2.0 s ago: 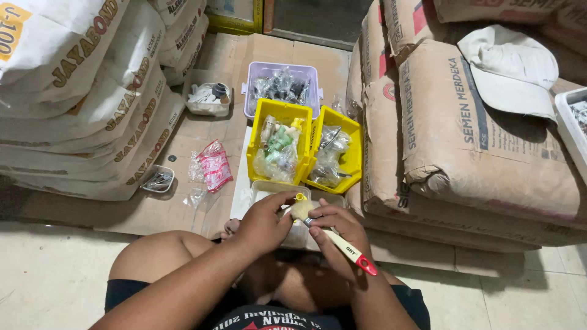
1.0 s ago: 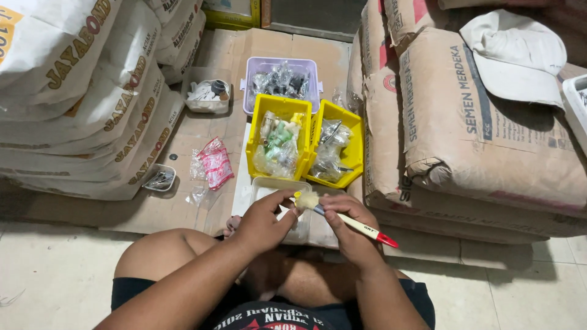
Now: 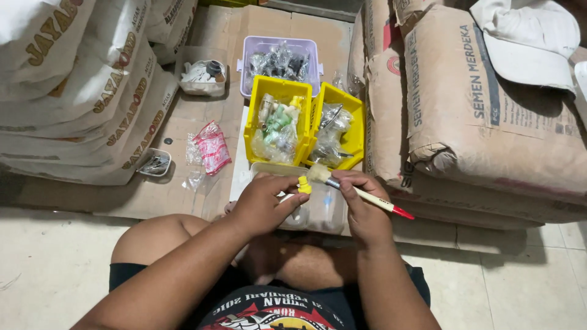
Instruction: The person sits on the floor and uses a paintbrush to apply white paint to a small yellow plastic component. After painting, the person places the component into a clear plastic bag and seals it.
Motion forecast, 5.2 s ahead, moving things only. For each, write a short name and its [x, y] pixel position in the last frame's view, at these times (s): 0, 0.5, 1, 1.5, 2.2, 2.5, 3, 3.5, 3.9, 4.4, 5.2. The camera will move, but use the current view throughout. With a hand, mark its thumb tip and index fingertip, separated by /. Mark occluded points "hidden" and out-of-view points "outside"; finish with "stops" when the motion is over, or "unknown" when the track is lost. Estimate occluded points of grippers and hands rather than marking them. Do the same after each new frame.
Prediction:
cream paintbrush with red tip: [361, 193] [359, 198] [365, 205] [355, 208] [353, 210] [341, 208] [338, 216] [344, 208] [344, 214] [341, 210] [344, 207]
left hand: [309, 197]/[306, 181] [309, 209]/[299, 193] [300, 192]/[308, 183] [292, 188]/[302, 197] [288, 181]/[303, 195] [293, 182]/[303, 194] [286, 180]/[295, 192] [288, 180]/[298, 197] [288, 181]/[297, 200] [290, 183]/[298, 198] [296, 184]/[298, 204]
right hand: [346, 180]/[344, 182] [341, 186]/[341, 188] [347, 193]/[344, 192] [329, 198]/[332, 196] [333, 196]/[334, 193] [320, 195]/[324, 193] [308, 205]/[313, 202] [319, 194]/[322, 193] [321, 203]/[321, 199] [320, 197]/[320, 194] [322, 196]/[326, 193]

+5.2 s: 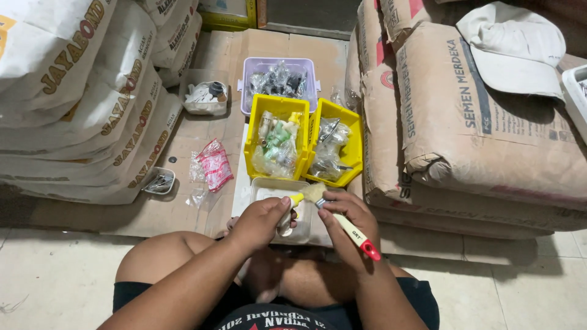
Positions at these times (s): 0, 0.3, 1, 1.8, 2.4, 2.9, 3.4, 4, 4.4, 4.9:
cream paintbrush with red tip: [342, 220] [337, 223] [351, 217] [351, 219] [355, 220] [360, 219] [361, 215] [354, 220] [355, 215] [356, 215]
white plastic faucet with yellow nozzle and handle: [286, 215] [284, 208] [289, 210] [293, 203] [292, 204] [294, 207] [296, 206] [290, 205] stops
left hand: [295, 199]/[297, 219] [290, 194]/[294, 215] [288, 194]/[294, 201] [291, 196]/[301, 189] [292, 196]/[302, 189] [293, 204]/[304, 190] [297, 206]/[304, 193] [285, 201]/[298, 190] [289, 204]/[301, 195] [289, 204]/[296, 192]
right hand: [319, 210]/[323, 207] [317, 208]/[319, 206] [331, 207]/[336, 205] [330, 206]/[337, 207] [332, 208]/[341, 208] [337, 205]/[344, 204] [341, 200]/[347, 201] [332, 209]/[340, 209] [336, 204]/[342, 206] [338, 205]/[343, 206]

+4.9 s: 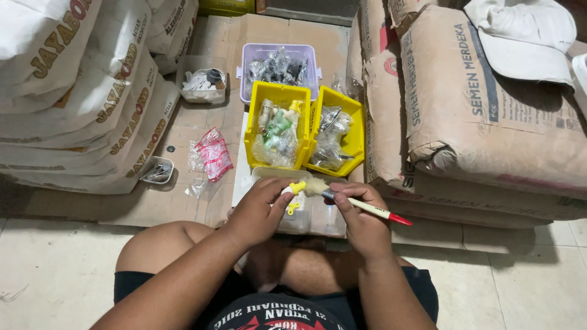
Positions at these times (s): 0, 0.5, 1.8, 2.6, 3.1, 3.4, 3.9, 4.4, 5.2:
cream paintbrush with red tip: [359, 204] [365, 210] [353, 220] [365, 204] [360, 204] [364, 209] [374, 209] [372, 206] [386, 200]
white plastic faucet with yellow nozzle and handle: [291, 192] [288, 196] [288, 199] [286, 204] [288, 203] [287, 194] [296, 199] [305, 201] [299, 189]
left hand: [290, 193]/[297, 180] [281, 190]/[296, 183] [289, 200]/[294, 189] [289, 200]/[297, 194] [293, 201]/[299, 194] [287, 187]/[295, 179] [301, 203]/[306, 183] [304, 207]/[312, 188] [292, 194]/[300, 174]
right hand: [340, 193]/[345, 194] [346, 198]/[348, 201] [320, 207]/[322, 206] [340, 190]/[341, 195] [337, 192]/[336, 199] [334, 192]/[334, 200] [352, 189]/[346, 197] [334, 189]/[340, 195] [364, 177]/[365, 184]

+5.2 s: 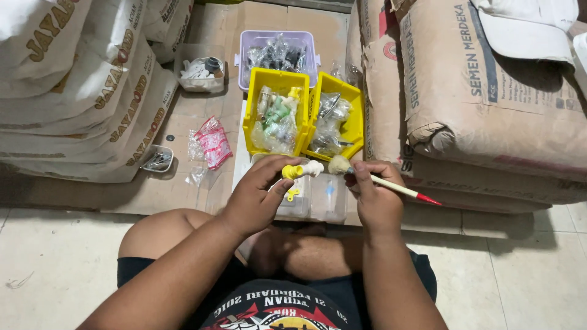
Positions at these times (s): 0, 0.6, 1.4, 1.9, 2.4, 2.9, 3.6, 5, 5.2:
cream paintbrush with red tip: [384, 183] [373, 188] [353, 191] [345, 195] [336, 200] [359, 177] [357, 161] [375, 174] [366, 185]
white plastic faucet with yellow nozzle and handle: [298, 172] [293, 175] [284, 170] [282, 167] [280, 170] [283, 177] stops
left hand: [291, 177]/[299, 158] [282, 177]/[285, 165] [271, 162]/[273, 159] [267, 156]/[274, 156] [266, 159]/[272, 157] [268, 167]/[273, 163] [288, 156]/[290, 158] [284, 157]/[286, 162] [279, 158]/[280, 166]
right hand: [362, 161]/[363, 168] [343, 170]/[347, 176] [325, 172]/[334, 172] [319, 178]/[326, 174] [312, 184]/[307, 176] [325, 169]/[331, 162] [330, 162]/[324, 171] [339, 163]/[340, 170] [319, 172]/[327, 175]

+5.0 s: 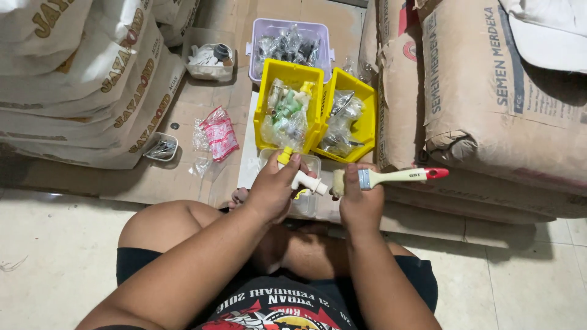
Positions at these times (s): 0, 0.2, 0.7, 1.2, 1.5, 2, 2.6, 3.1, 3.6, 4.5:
cream paintbrush with red tip: [390, 177] [381, 188] [372, 198] [361, 202] [360, 194] [364, 196] [392, 189] [367, 210] [370, 215] [344, 209]
white plastic faucet with yellow nozzle and handle: [300, 179] [296, 177] [289, 179] [287, 178] [286, 177] [288, 177] [304, 187] [307, 188] [310, 197] [303, 181]
left hand: [296, 154]/[297, 159] [290, 154]/[291, 162] [279, 158]/[282, 163] [276, 159]/[280, 165] [276, 156]/[278, 162] [274, 155]/[278, 160] [298, 185]/[293, 172] [303, 192]/[297, 175] [307, 207]/[306, 183] [296, 189]/[292, 167]
right hand: [353, 164]/[353, 171] [333, 172]/[340, 175] [323, 174]/[329, 174] [312, 180]/[321, 176] [308, 191]/[315, 185] [314, 184]/[320, 178] [330, 185]/[343, 179] [317, 196]/[328, 182] [324, 197]/[333, 192] [302, 194]/[314, 180]

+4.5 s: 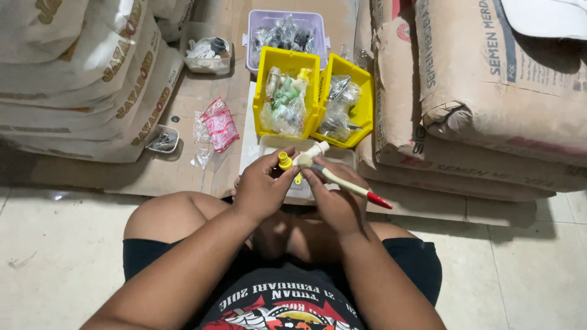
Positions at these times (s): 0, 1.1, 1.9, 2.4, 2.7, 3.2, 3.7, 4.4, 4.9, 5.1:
cream paintbrush with red tip: [344, 182] [336, 201] [366, 150] [330, 164] [346, 169] [355, 179] [361, 179] [343, 194] [364, 181] [351, 193]
white plastic faucet with yellow nozzle and handle: [303, 159] [297, 166] [305, 137] [291, 144] [296, 148] [304, 163] [309, 161] stops
left hand: [296, 167]/[291, 145] [294, 177]/[288, 159] [299, 142]/[295, 124] [286, 150]/[282, 135] [295, 151]/[291, 135] [299, 170]/[299, 155] [303, 169]/[312, 173] [301, 168]/[307, 168] [302, 175]/[311, 177] [303, 178]/[310, 179]
right hand: [302, 170]/[313, 156] [310, 176]/[318, 161] [328, 139]/[336, 127] [295, 156]/[302, 143] [312, 154]/[320, 143] [317, 162]/[325, 165] [323, 161]/[328, 172] [309, 173]/[317, 163] [331, 167]/[340, 154] [315, 175]/[324, 161]

